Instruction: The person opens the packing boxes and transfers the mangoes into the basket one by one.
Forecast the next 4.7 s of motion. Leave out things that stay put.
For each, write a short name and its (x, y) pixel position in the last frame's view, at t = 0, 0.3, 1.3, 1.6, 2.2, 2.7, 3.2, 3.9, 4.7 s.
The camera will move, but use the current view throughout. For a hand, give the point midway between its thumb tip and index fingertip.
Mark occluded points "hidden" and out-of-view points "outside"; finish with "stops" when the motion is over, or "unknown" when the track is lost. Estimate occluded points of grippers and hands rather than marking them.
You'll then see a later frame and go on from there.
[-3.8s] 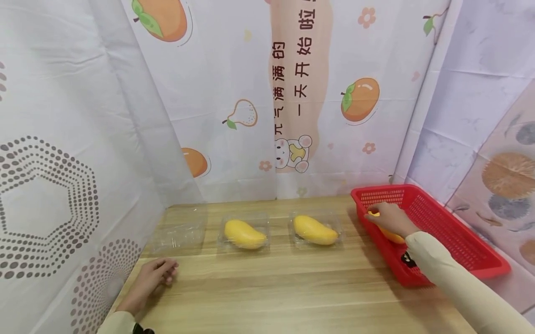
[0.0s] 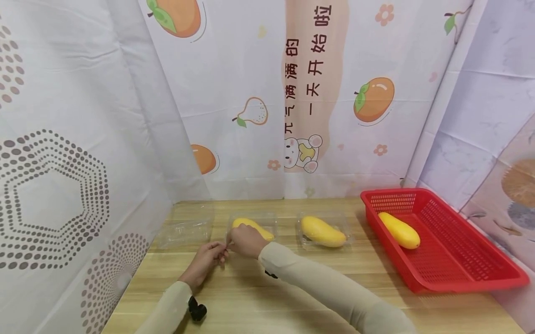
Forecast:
right hand: (223, 249) (227, 247) (227, 246) (227, 242) (227, 245) (234, 241) (250, 239) (260, 241) (263, 217)

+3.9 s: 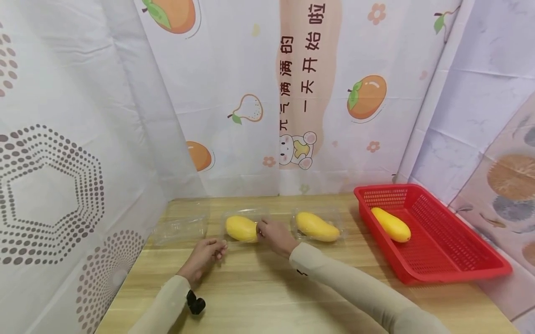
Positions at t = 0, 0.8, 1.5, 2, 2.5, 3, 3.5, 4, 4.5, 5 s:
right hand: (256, 236) (259, 212) (263, 194) (265, 189) (267, 198) (268, 203) (269, 208) stops

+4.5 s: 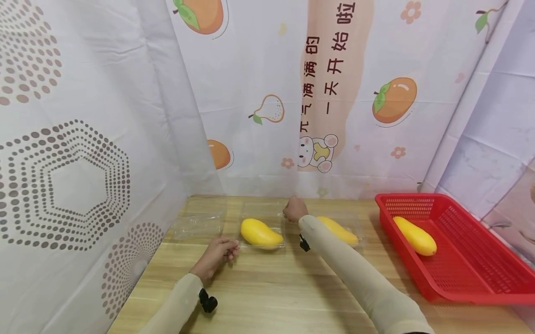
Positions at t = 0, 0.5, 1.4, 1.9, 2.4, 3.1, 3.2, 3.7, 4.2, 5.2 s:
right hand: (284, 216) (288, 213) (261, 231) (259, 241) (261, 243) (258, 242) (258, 242) (259, 242) (259, 237) (259, 228)

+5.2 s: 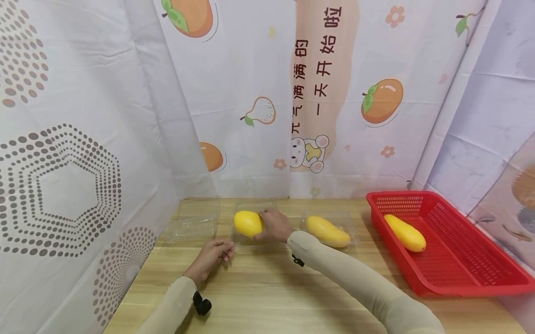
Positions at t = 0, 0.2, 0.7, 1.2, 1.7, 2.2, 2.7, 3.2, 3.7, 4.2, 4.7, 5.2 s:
yellow mango: (252, 225) (254, 223) (260, 219) (266, 217) (271, 214) (280, 212) (284, 211) (291, 209) (298, 208) (306, 205) (315, 203) (327, 198)
right hand: (253, 230) (255, 227) (260, 224) (266, 221) (271, 219) (279, 217) (284, 215) (291, 215) (299, 214) (306, 210) (315, 210) (326, 205)

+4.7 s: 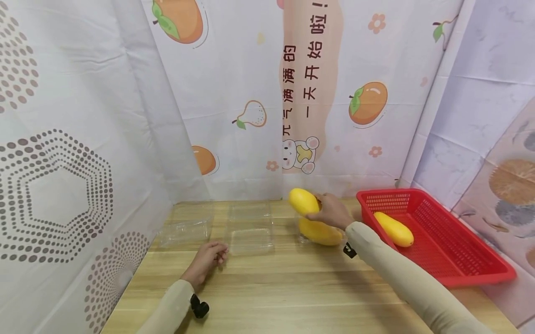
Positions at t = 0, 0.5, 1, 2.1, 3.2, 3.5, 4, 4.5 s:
yellow mango: (307, 203) (318, 197) (330, 196) (356, 194) (385, 195) (391, 200) hidden hidden
right hand: (307, 209) (318, 205) (331, 204) (356, 204) (385, 204) (394, 210) unknown

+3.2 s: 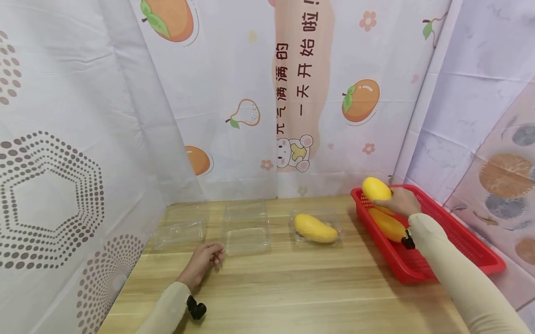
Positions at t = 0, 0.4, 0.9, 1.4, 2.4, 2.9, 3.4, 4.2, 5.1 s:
yellow mango: (379, 191) (384, 197) hidden hidden (407, 216) (408, 216) (414, 219) stops

